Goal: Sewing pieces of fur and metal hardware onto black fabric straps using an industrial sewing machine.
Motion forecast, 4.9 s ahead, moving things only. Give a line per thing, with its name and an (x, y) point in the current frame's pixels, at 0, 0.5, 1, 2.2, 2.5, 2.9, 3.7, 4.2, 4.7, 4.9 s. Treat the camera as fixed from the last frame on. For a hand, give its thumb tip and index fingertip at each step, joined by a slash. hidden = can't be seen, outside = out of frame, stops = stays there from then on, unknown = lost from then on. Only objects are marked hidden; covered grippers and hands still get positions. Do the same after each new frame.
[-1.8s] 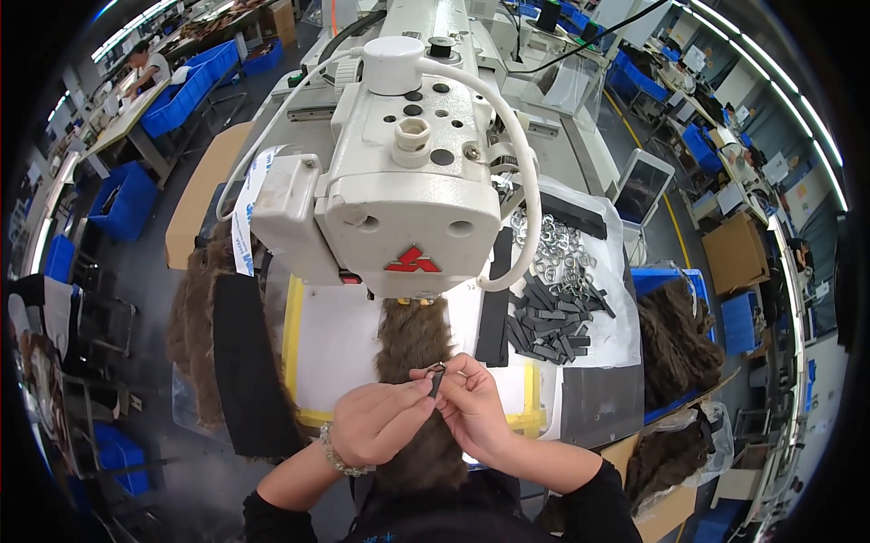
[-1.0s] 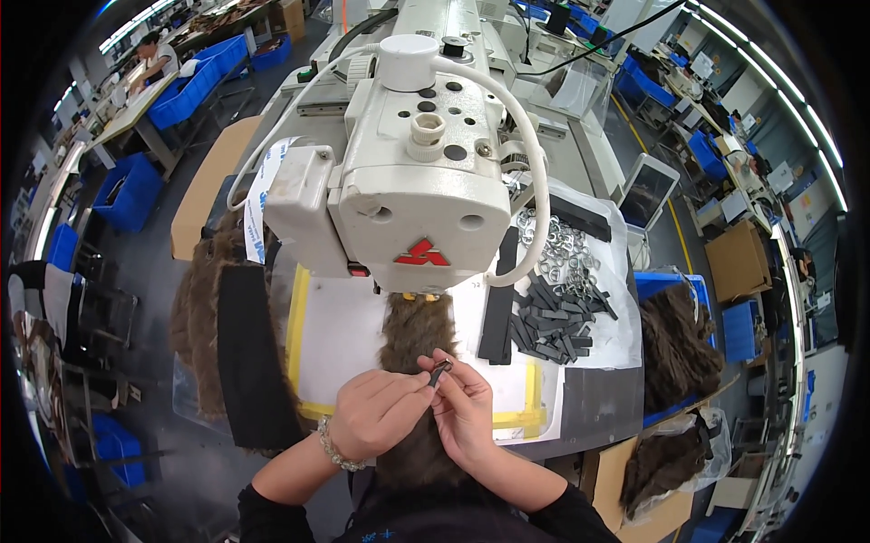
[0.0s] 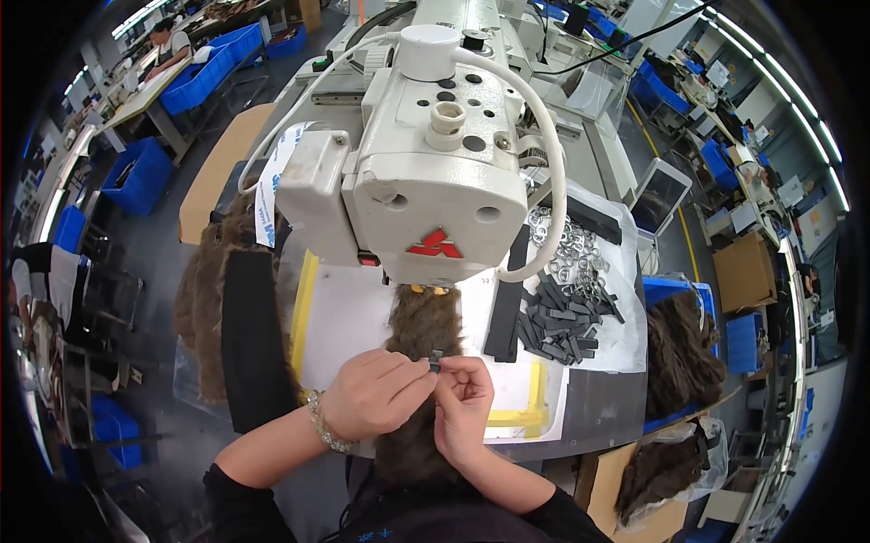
brown fur strip: (421, 353) (421, 353) (421, 353) (395, 359) (397, 359) (394, 355) (390, 355) (388, 350) (386, 363) (386, 365)
metal ring with black tab: (435, 361) (434, 369) (438, 313) (433, 301) stops
left hand: (418, 385)/(428, 374) (425, 402)/(431, 391) (412, 344)/(427, 322) (424, 334)/(418, 303) (422, 330)/(417, 290) (426, 330)/(423, 296) (415, 330)/(417, 301) (420, 310)/(429, 287) stops
right hand: (431, 377)/(447, 356) (444, 380)/(444, 371) (446, 322)/(443, 314) (442, 309)/(442, 300) (440, 311)/(439, 302) (443, 314)/(446, 305) (440, 304)/(439, 294) (437, 315)/(439, 306) (447, 320)/(435, 309) (445, 312)/(441, 298)

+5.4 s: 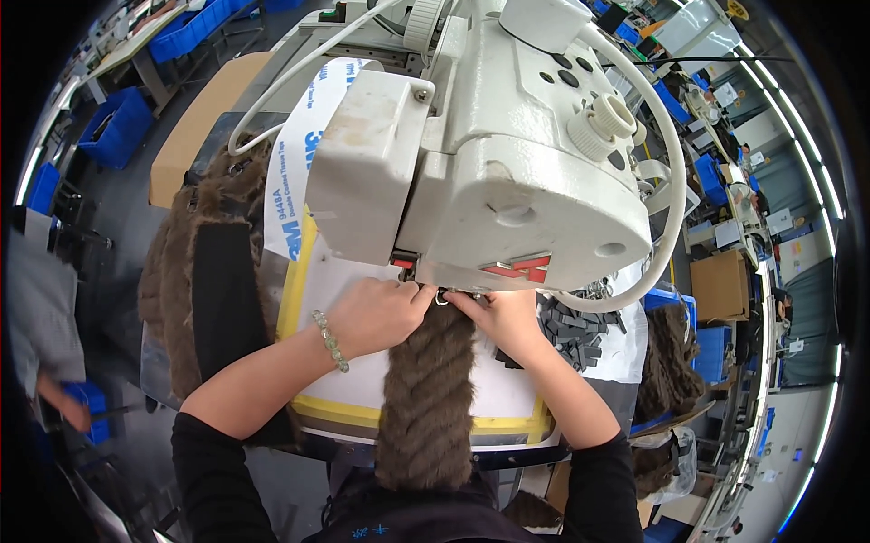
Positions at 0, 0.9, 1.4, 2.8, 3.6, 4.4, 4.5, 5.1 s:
brown fur strip: (427, 391) (428, 392) (427, 392) (426, 388) (424, 384) (437, 385) (442, 386) (462, 432)
metal ring with black tab: (442, 297) (441, 300) (441, 299) (443, 292) (439, 286) (437, 286) (437, 283) (485, 396)
left hand: (410, 306)/(416, 294) (415, 310)/(417, 303) (423, 309)/(418, 303) (412, 307)/(427, 285) (407, 312)/(419, 285) (393, 384)/(375, 314) (406, 408)/(392, 338) (444, 432)/(449, 362)
right hand: (452, 301)/(457, 287) (452, 296)/(456, 280) (460, 307)/(456, 289) (458, 301)/(459, 290) (451, 306)/(468, 298) (474, 411)/(471, 358) (462, 415)/(455, 373) (484, 417)/(481, 395)

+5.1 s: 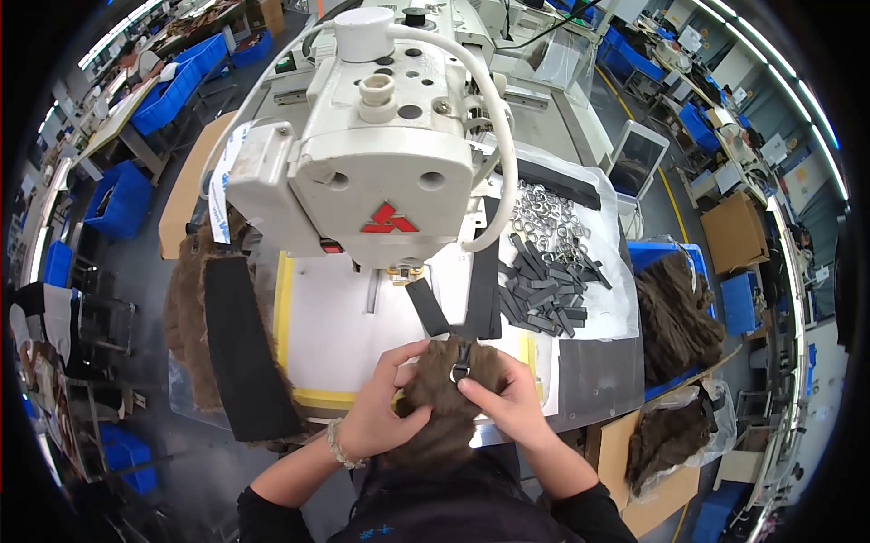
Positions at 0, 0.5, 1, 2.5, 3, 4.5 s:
brown fur strip: (442, 405) (430, 430) (430, 419) (642, 445) (674, 433) (674, 433)
metal ring with black tab: (461, 368) (440, 411) (440, 402) hidden hidden hidden
black fabric strap: (427, 307) (433, 336) (429, 331) hidden hidden hidden
left hand: (428, 407)/(418, 338) (425, 399)/(400, 333) (415, 379)/(401, 333) (449, 381)/(434, 307) (467, 340)/(476, 312) (474, 311)/(472, 306)
right hand: (456, 385)/(456, 367) (462, 383)/(449, 404) (460, 366)/(448, 397) (652, 434)/(669, 407) (717, 427)/(736, 434) (503, 305)/(506, 289)

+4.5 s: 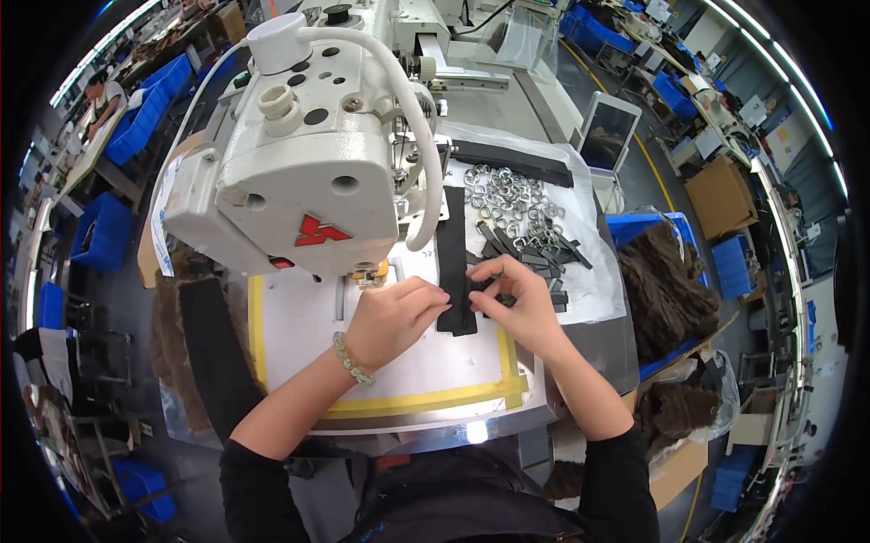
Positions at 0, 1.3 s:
left hand: (443, 308)/(440, 302) (450, 330)/(448, 317)

